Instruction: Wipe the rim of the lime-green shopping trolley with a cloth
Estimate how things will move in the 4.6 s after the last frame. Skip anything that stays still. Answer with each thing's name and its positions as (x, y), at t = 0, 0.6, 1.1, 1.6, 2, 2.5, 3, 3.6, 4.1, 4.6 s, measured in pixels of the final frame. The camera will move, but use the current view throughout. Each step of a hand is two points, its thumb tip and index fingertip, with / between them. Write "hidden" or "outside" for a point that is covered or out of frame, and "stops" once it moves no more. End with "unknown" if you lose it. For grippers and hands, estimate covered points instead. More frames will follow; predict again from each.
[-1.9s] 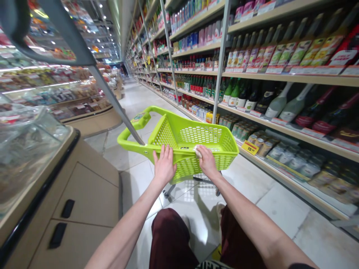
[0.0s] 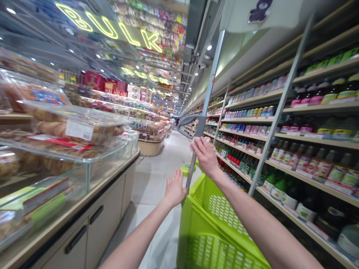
white wiping cloth: (197, 141) (196, 149) (180, 186) (181, 177) (192, 146) (185, 171) (181, 182) (182, 228) (190, 233) (203, 232)
left hand: (185, 187)/(183, 173) (179, 200)/(181, 185) (182, 195)/(182, 180) (188, 188)/(188, 183) (175, 191)/(179, 177) (173, 197)/(177, 181) (171, 208)/(174, 191) (171, 226)/(175, 208) (177, 235)/(181, 217) (187, 242)/(191, 224)
right hand: (198, 153)/(191, 146) (192, 167)/(185, 160) (185, 189)/(179, 181) (184, 189)/(180, 176) (195, 157)/(188, 151) (191, 183)/(181, 178) (186, 196)/(178, 190) (187, 237)/(180, 233) (194, 242)/(186, 236) (202, 246)/(194, 238)

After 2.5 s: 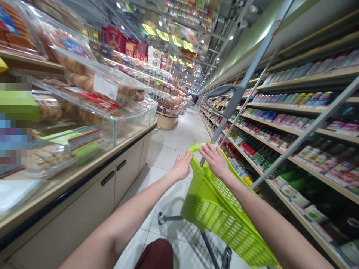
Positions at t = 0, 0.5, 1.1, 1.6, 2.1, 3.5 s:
white wiping cloth: (203, 147) (197, 156) (190, 193) (197, 199) (208, 202) (226, 200)
left hand: (188, 168)/(193, 155) (184, 176)/(188, 163) (182, 190)/(186, 177) (186, 198)/(191, 185) (194, 205)/(199, 193) (210, 219)/(214, 208)
right hand: (208, 159)/(199, 152) (200, 170)/(192, 163) (193, 201)/(188, 197) (198, 207)/(193, 200) (206, 212)/(200, 204) (227, 213)/(221, 203)

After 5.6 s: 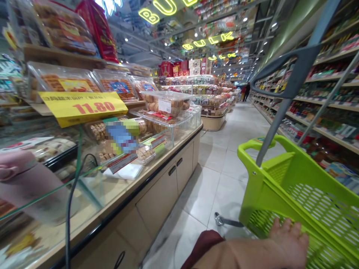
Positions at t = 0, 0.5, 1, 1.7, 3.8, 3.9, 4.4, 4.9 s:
white wiping cloth: hidden hidden hidden outside (353, 267) (347, 266) outside (337, 244)
left hand: (310, 259)/(307, 236) (309, 258)/(308, 238) outside/(333, 258) outside (280, 257)/(290, 238) (280, 251)/(293, 238) (292, 246)/(310, 239) (296, 249)/(310, 240)

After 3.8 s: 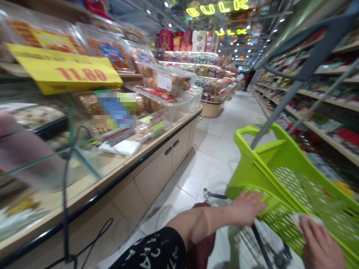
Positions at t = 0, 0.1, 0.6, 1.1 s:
white wiping cloth: (305, 221) (301, 221) (316, 221) (298, 207)
left hand: (255, 216)/(265, 204) (255, 212)/(267, 203) (264, 209)/(278, 205) (267, 211)/(278, 206)
right hand: (301, 240)/(298, 221) (307, 244)/(299, 221) (322, 245)/(309, 221) (301, 230)/(290, 211)

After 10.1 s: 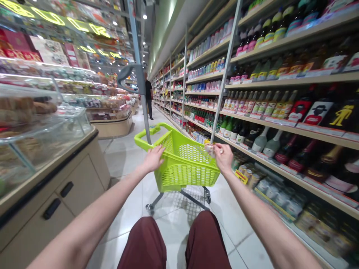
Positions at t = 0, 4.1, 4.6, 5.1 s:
white wiping cloth: (211, 151) hidden hidden (170, 184)

